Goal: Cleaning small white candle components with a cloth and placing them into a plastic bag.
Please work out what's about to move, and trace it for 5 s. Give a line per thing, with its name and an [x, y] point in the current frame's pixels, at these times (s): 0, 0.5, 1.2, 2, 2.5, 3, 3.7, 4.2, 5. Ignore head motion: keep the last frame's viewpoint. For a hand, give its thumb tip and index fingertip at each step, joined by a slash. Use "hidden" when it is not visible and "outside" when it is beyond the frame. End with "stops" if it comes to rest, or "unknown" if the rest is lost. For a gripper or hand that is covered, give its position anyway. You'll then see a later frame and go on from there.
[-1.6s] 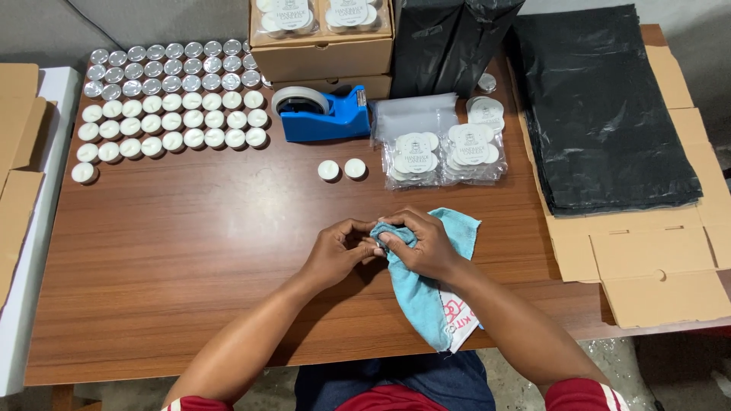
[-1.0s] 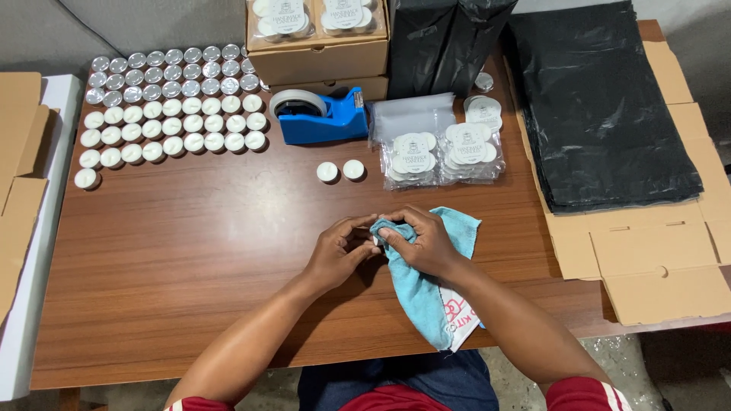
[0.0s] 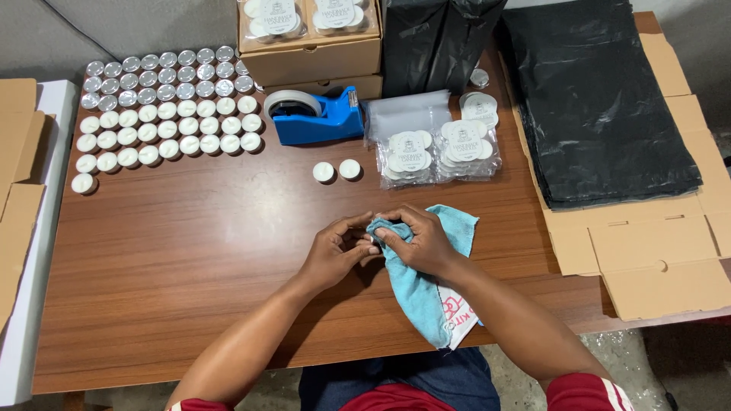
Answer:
white tealight candle: [372, 235] [373, 237] [373, 235] [373, 235] [373, 237] [375, 235] [367, 222] [295, 177] [297, 175]
left hand: [376, 248]/[369, 213] [377, 245]/[372, 217] [375, 245]/[367, 215] [375, 246]/[371, 218] [378, 248]/[371, 222] [378, 245]/[368, 209] [368, 236]/[361, 210] [304, 185]/[287, 170] [115, 195]/[101, 192]

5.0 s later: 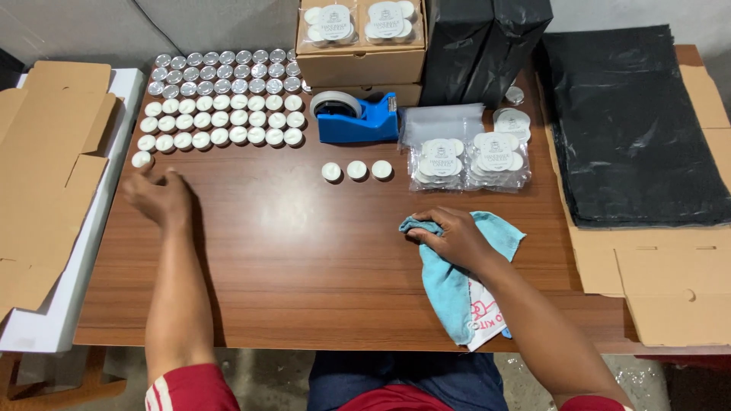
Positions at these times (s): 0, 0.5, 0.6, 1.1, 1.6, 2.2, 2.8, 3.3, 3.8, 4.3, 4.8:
white tealight candle: [142, 160] [143, 161] [141, 165] [173, 188] [328, 204] [397, 224] stops
left hand: [166, 173]/[155, 169] [153, 162]/[139, 154] [153, 162]/[136, 156] [204, 181]/[180, 171] [339, 205]/[325, 187] [396, 238]/[391, 212] [396, 236]/[394, 214] [395, 238]/[394, 216] [394, 240]/[395, 218] stops

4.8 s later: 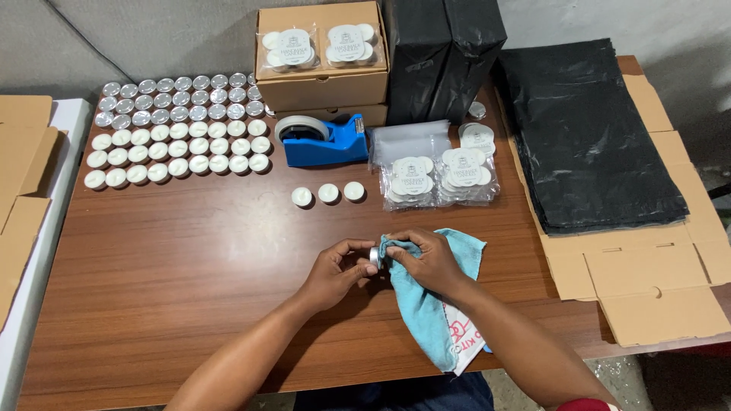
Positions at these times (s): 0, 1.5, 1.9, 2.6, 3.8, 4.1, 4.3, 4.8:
right hand: [389, 246]/[387, 239] [386, 247]/[382, 243] [386, 250]/[383, 244] [385, 254]/[383, 250] [386, 250]/[385, 245] [382, 263]/[385, 261] [386, 253]/[388, 250] [385, 254]/[388, 251]

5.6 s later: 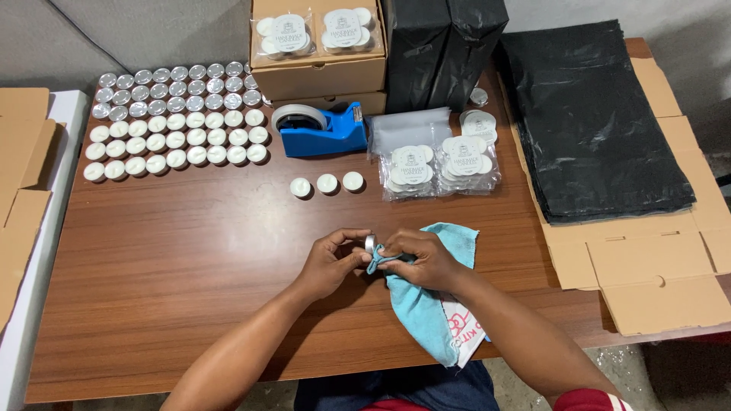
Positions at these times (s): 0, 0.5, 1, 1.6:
left hand: [370, 255]/[369, 232] [374, 258]/[373, 236] [376, 264]/[375, 237] [377, 269]/[378, 238]
right hand: [378, 262]/[381, 257] [382, 251]/[378, 243] stops

